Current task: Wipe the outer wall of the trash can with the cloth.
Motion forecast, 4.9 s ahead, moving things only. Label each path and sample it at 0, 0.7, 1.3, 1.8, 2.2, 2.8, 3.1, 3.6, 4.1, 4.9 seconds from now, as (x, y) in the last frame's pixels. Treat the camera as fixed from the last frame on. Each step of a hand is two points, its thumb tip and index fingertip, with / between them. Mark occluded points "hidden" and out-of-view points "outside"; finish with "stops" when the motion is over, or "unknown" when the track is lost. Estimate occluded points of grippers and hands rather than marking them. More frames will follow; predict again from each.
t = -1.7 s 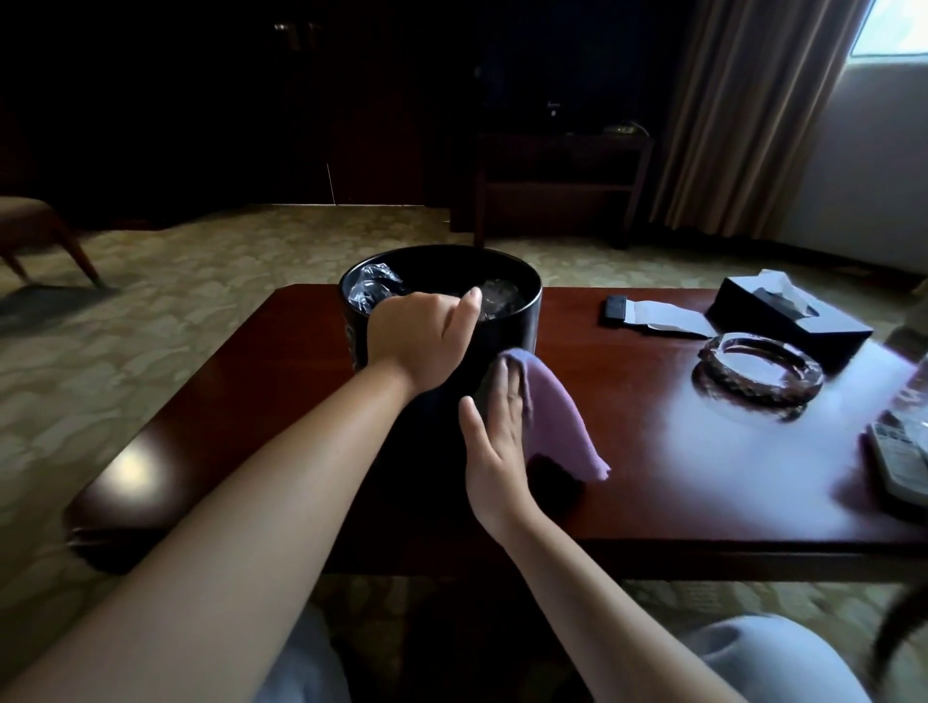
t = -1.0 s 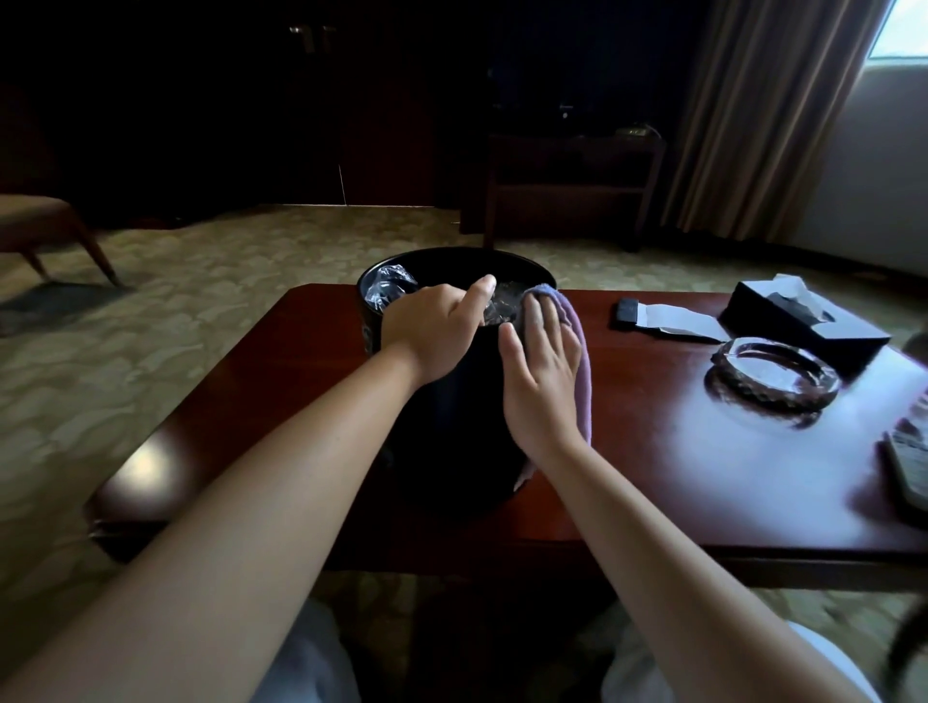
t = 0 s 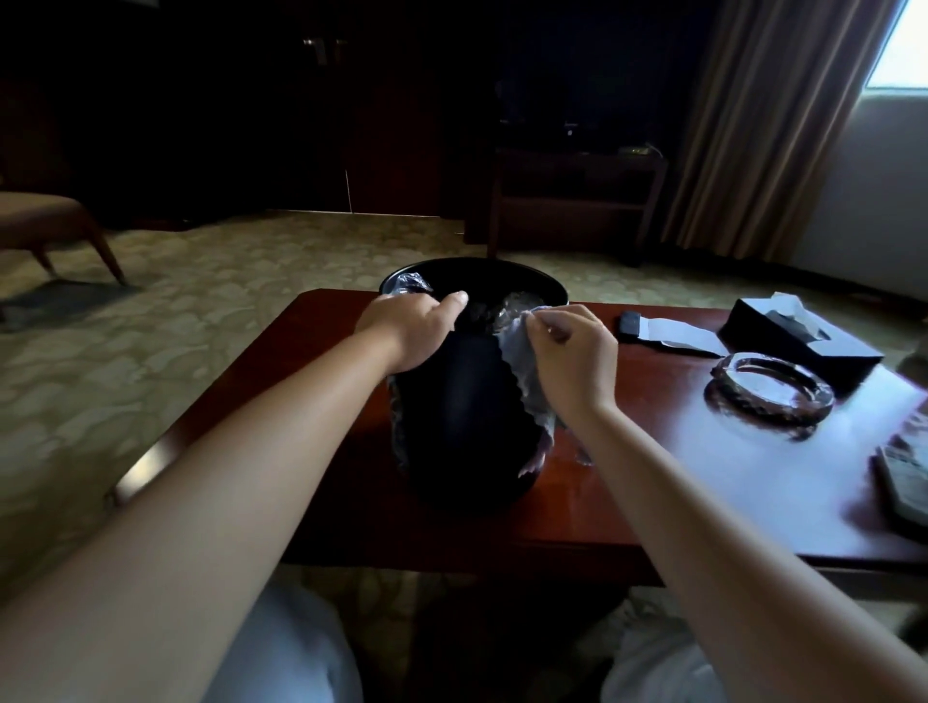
purple and grey cloth: (534, 374) (552, 391) (553, 381) (530, 399) (525, 396) (560, 391) (524, 404) (529, 457) (541, 475) (576, 489)
left hand: (461, 281)/(449, 337) (455, 283)/(461, 330) (460, 284)/(460, 343) (426, 253)/(458, 288) (430, 248)/(457, 275) (460, 244)/(475, 302) (457, 245)/(469, 300) (479, 300)/(460, 316) (530, 307)/(503, 340) (507, 307)/(464, 344)
right hand: (528, 315)/(521, 317) (472, 318)/(479, 333) (496, 331)/(495, 342) (429, 322)/(436, 333) (414, 343)/(422, 335) (484, 344)/(484, 327) (535, 314)/(529, 317) (543, 406)/(533, 393) (551, 412)/(553, 409) (513, 501)/(529, 458)

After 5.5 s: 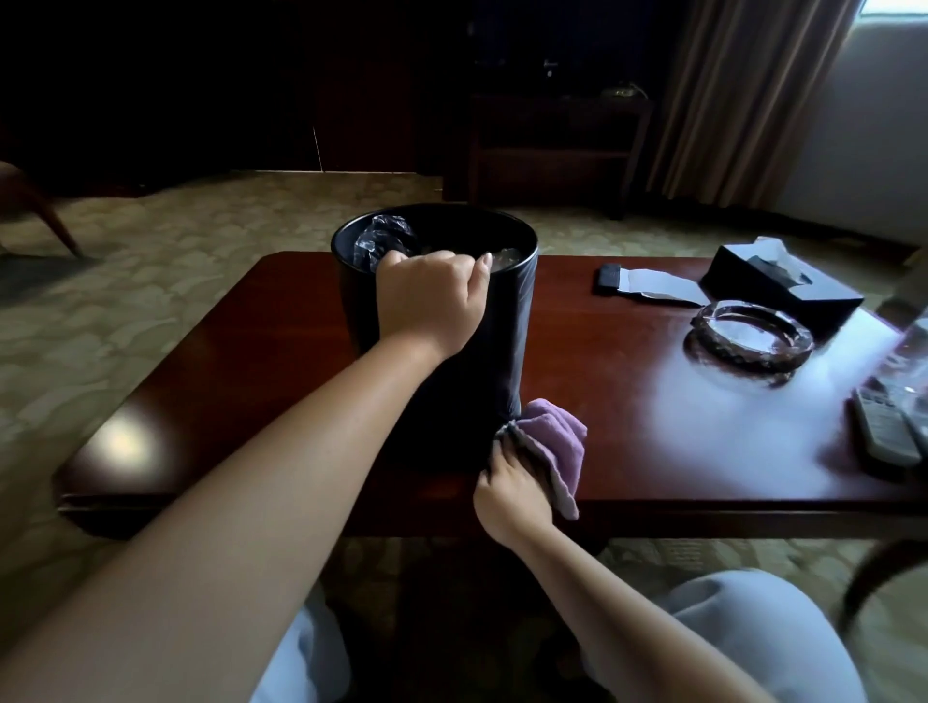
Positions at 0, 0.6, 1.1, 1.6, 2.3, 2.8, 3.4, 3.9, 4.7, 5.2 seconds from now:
purple and grey cloth: (551, 449) (553, 455) (558, 454) (553, 459) (554, 454) (552, 457) (531, 470) (556, 456) (571, 465) (577, 461)
left hand: (478, 247)/(457, 292) (485, 250)/(457, 293) (488, 249)/(457, 293) (487, 251)/(459, 294) (487, 250)/(460, 294) (487, 251)/(460, 294) (489, 251)/(461, 293) (487, 251)/(455, 297) (466, 260)/(425, 300) (467, 252)/(441, 304)
right hand: (488, 460)/(493, 423) (486, 478)/(484, 440) (497, 475)/(494, 437) (482, 485)/(497, 423) (483, 465)/(494, 425) (476, 465)/(485, 426) (439, 487)/(480, 436) (476, 452)/(487, 419) (487, 466)/(512, 427) (513, 517)/(512, 504)

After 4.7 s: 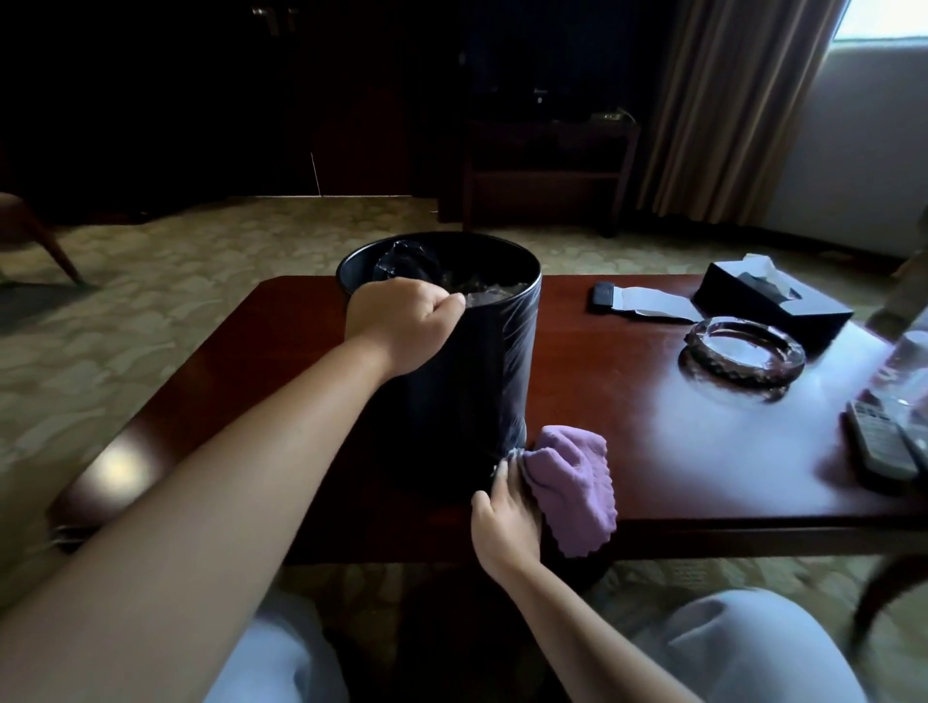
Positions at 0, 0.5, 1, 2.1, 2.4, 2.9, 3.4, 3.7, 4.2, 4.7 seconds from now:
purple and grey cloth: (570, 486) (575, 481) (587, 508) (535, 537) (535, 520) (540, 502) (603, 373) (603, 429) (652, 452) (615, 446)
right hand: (486, 488)/(510, 448) (513, 540)/(511, 527) (529, 480)/(523, 480) (538, 449)/(532, 481) (530, 467)/(543, 478) (553, 417)/(550, 442) (661, 332)/(645, 336) (649, 415)/(664, 420) (731, 458)/(730, 474) (584, 464)/(589, 462)

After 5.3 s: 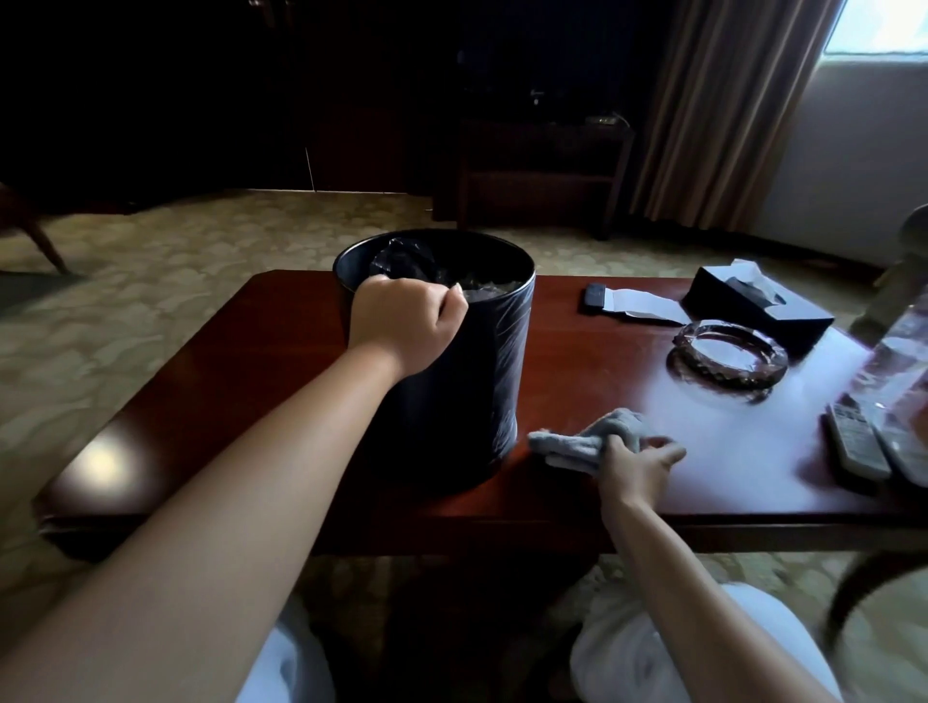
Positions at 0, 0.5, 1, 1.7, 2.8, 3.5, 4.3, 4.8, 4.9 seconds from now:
purple and grey cloth: (592, 441) (572, 395) (562, 428) (564, 465) (477, 362) (466, 345) (478, 347) (454, 421) (450, 377)
left hand: (455, 282)/(423, 325) (457, 283)/(425, 326) (456, 282)/(427, 327) (457, 283)/(425, 327) (464, 298)/(445, 321) (460, 283)/(434, 322) stops
right hand: (615, 440)/(645, 440) (570, 401)/(617, 364) (596, 433)/(580, 421) (562, 503)/(570, 476) (521, 310)/(535, 317) (500, 292)/(509, 302) (476, 333)/(505, 299) (486, 405)/(504, 367) (467, 370)/(500, 322)

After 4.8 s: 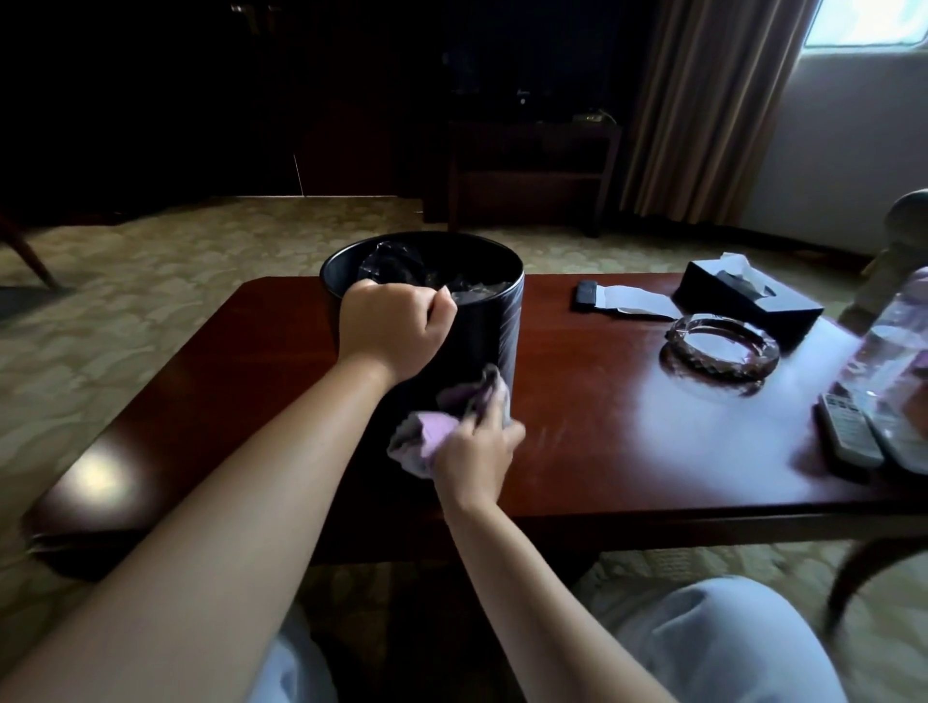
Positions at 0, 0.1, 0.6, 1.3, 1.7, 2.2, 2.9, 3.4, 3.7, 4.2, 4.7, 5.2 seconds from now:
purple and grey cloth: (447, 425) (441, 380) (450, 455) (438, 484) (478, 501) (487, 480) (468, 500) (477, 486) (471, 494) (466, 512) (488, 508) (487, 514)
left hand: (441, 283)/(421, 326) (440, 284)/(421, 329) (439, 282)/(421, 327) (435, 282)/(419, 326) (435, 282)/(419, 328) (435, 281)/(421, 325) (440, 279)/(423, 322) (445, 279)/(424, 323) (431, 280)/(405, 325) (449, 281)/(433, 325) (460, 288)/(433, 338) (453, 290)/(442, 333)
right hand: (478, 407)/(496, 369) (457, 373)/(489, 324) (483, 429)/(490, 403) (464, 463)/(459, 439) (499, 467)/(494, 466) (513, 444)/(502, 459) (493, 463)/(487, 469) (501, 449)/(495, 457) (499, 438)/(487, 445) (495, 465)/(497, 467) (517, 458)/(513, 460) (512, 461)/(506, 462)

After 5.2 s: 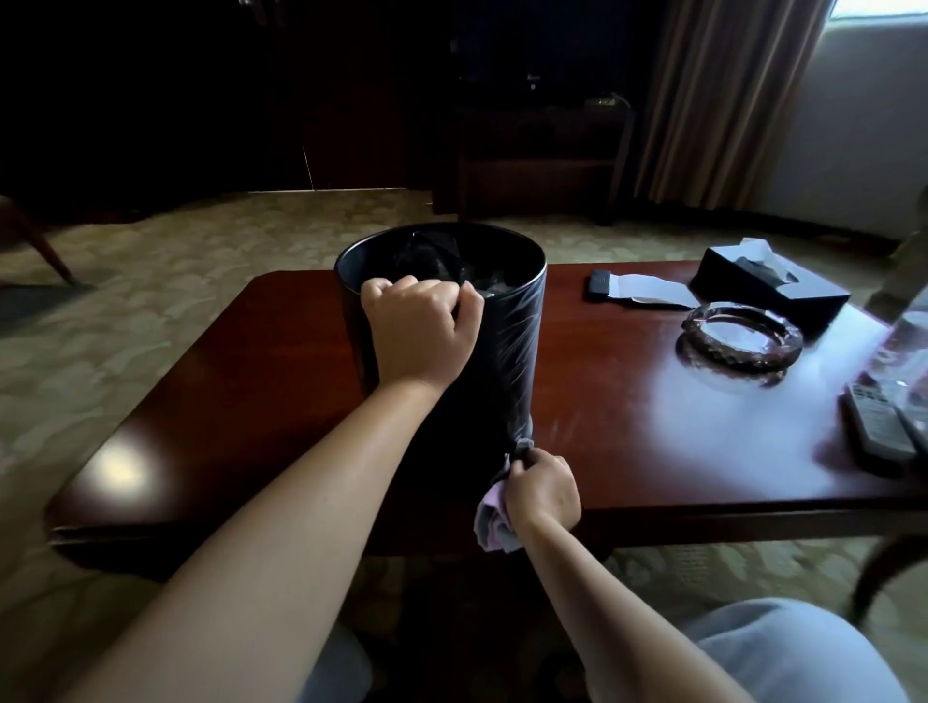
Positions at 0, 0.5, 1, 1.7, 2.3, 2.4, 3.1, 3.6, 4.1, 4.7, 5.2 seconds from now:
purple and grey cloth: (499, 507) (495, 522) (484, 526) (472, 377) (468, 364) (469, 349) (471, 382) (496, 490) (500, 519) (508, 503) (494, 519)
left hand: (460, 279)/(450, 324) (458, 275)/(449, 320) (458, 274)/(449, 319) (459, 279)/(452, 319) (459, 280)/(451, 322) (463, 282)/(451, 322) (457, 280)/(450, 321) (457, 282)/(448, 323) (456, 281)/(447, 325) (457, 291)/(428, 333) (447, 285)/(429, 329)
right hand: (524, 454)/(518, 454) (515, 462)/(511, 468) (506, 468)/(504, 471) (496, 316)/(500, 318) (489, 309)/(492, 311) (483, 287)/(487, 291) (504, 312)/(509, 322) (523, 430)/(521, 439) (506, 468)/(504, 464) (543, 448)/(543, 456) (532, 461)/(532, 450)

